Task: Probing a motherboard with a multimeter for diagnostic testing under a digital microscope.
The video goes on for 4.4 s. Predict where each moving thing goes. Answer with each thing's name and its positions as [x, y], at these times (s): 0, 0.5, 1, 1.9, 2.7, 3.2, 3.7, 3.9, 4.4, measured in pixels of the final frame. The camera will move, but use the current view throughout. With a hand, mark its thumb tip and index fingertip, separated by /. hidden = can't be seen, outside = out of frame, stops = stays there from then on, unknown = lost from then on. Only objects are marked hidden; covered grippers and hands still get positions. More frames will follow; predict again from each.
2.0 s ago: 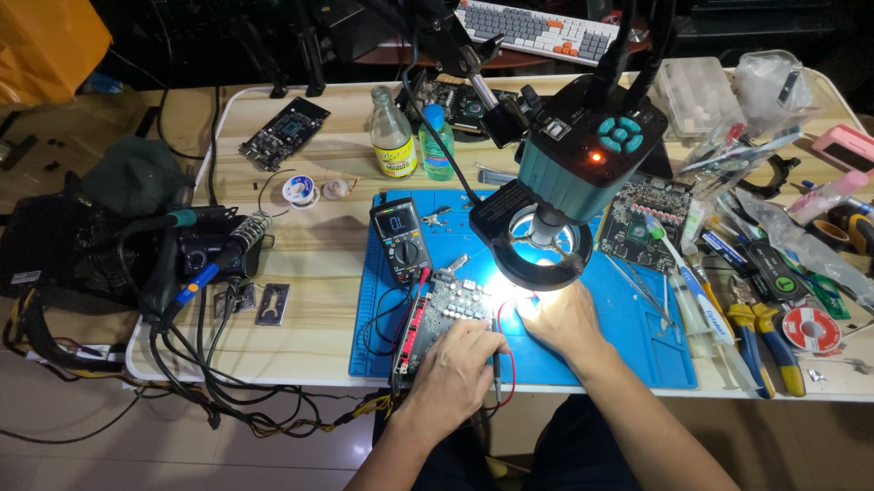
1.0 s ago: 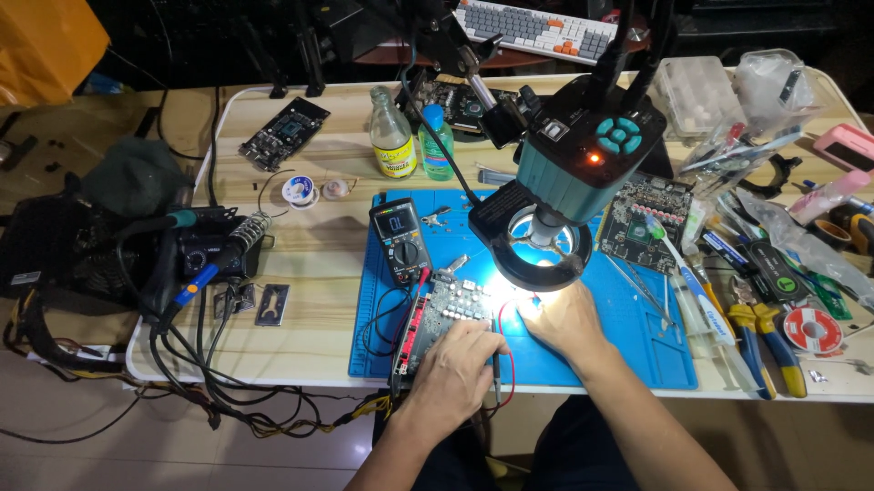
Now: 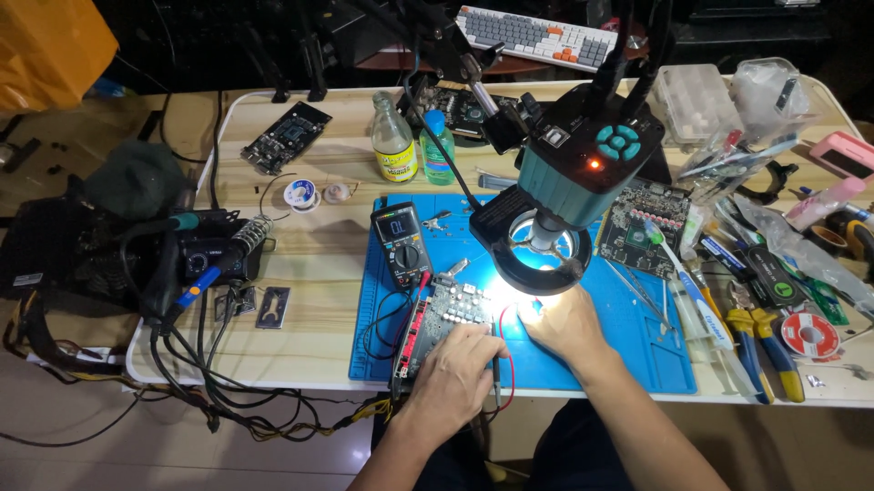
right hand: [524, 300]/[537, 304] [518, 297]/[535, 302] [516, 295]/[537, 303] [520, 298]/[538, 301] [525, 302]/[538, 300] [525, 283]/[535, 306] [534, 290]/[550, 306] stops

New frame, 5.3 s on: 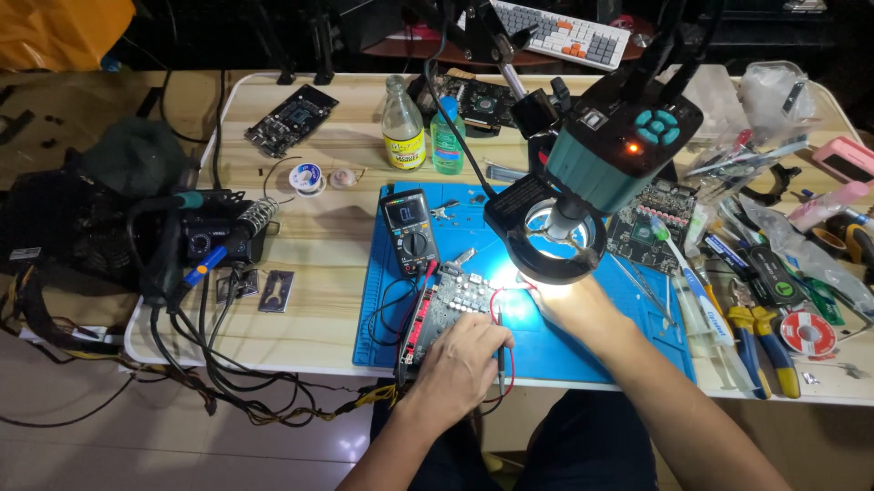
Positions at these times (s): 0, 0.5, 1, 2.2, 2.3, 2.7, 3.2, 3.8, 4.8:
right hand: [532, 281]/[547, 283] [533, 283]/[549, 283] [534, 278]/[550, 277] [522, 282]/[539, 276] [520, 283]/[537, 276] [514, 286]/[531, 281] [516, 290]/[531, 286] [516, 289]/[532, 277] [519, 276]/[538, 293]

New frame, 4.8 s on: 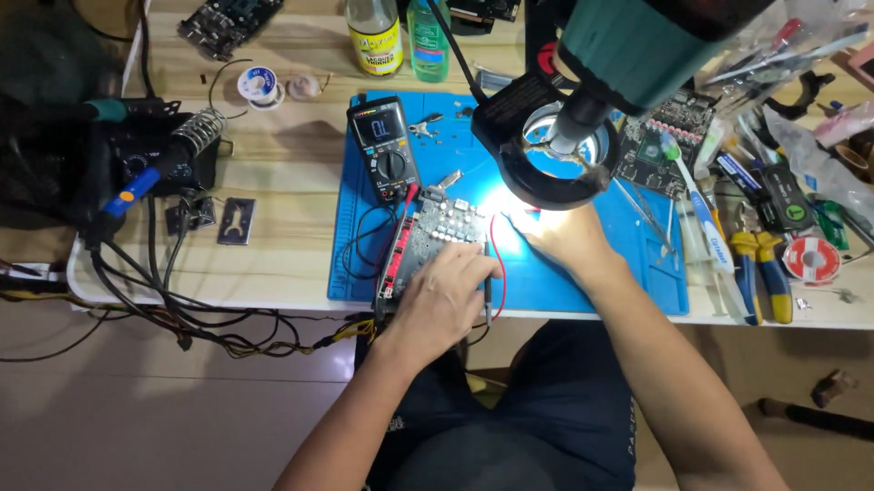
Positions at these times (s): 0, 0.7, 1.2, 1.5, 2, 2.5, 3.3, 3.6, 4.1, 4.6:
red multimeter probe: [534, 213] [522, 210] [532, 207] [518, 216] [527, 216] [551, 219] [545, 229] [544, 231] [530, 210] [527, 209]
black multimeter probe: [488, 284] [487, 279] [485, 279] [484, 279] [481, 272] [500, 239] [503, 236] [500, 235] [481, 221] [477, 223]
left hand: [474, 294]/[492, 277] [477, 291]/[491, 274] [472, 289]/[488, 275] [473, 290]/[490, 274] [466, 282]/[489, 267] [503, 223]/[506, 229] [502, 227]/[508, 232] [497, 230]/[507, 227] [470, 232]/[493, 211] [480, 220]/[485, 211]
right hand: [510, 192]/[530, 211] [519, 201]/[530, 220] [511, 188]/[529, 209] [502, 196]/[515, 204] [506, 202]/[518, 200] [527, 223]/[516, 207] [514, 224]/[527, 224] [513, 219]/[524, 222] [511, 199]/[531, 213] [530, 205]/[535, 215]

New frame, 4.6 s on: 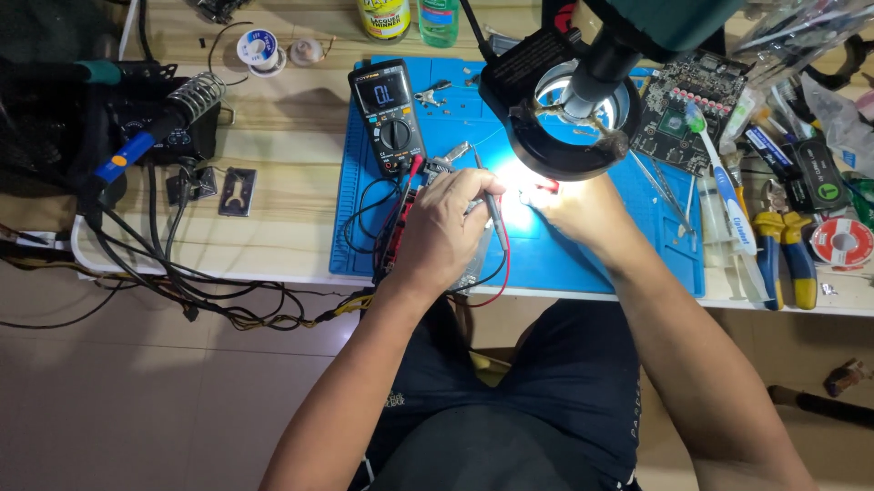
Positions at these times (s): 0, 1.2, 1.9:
red multimeter probe: [545, 188] [574, 204] [538, 214]
right hand: [548, 184]/[553, 195] [555, 186]/[553, 187] [522, 199]/[528, 189]

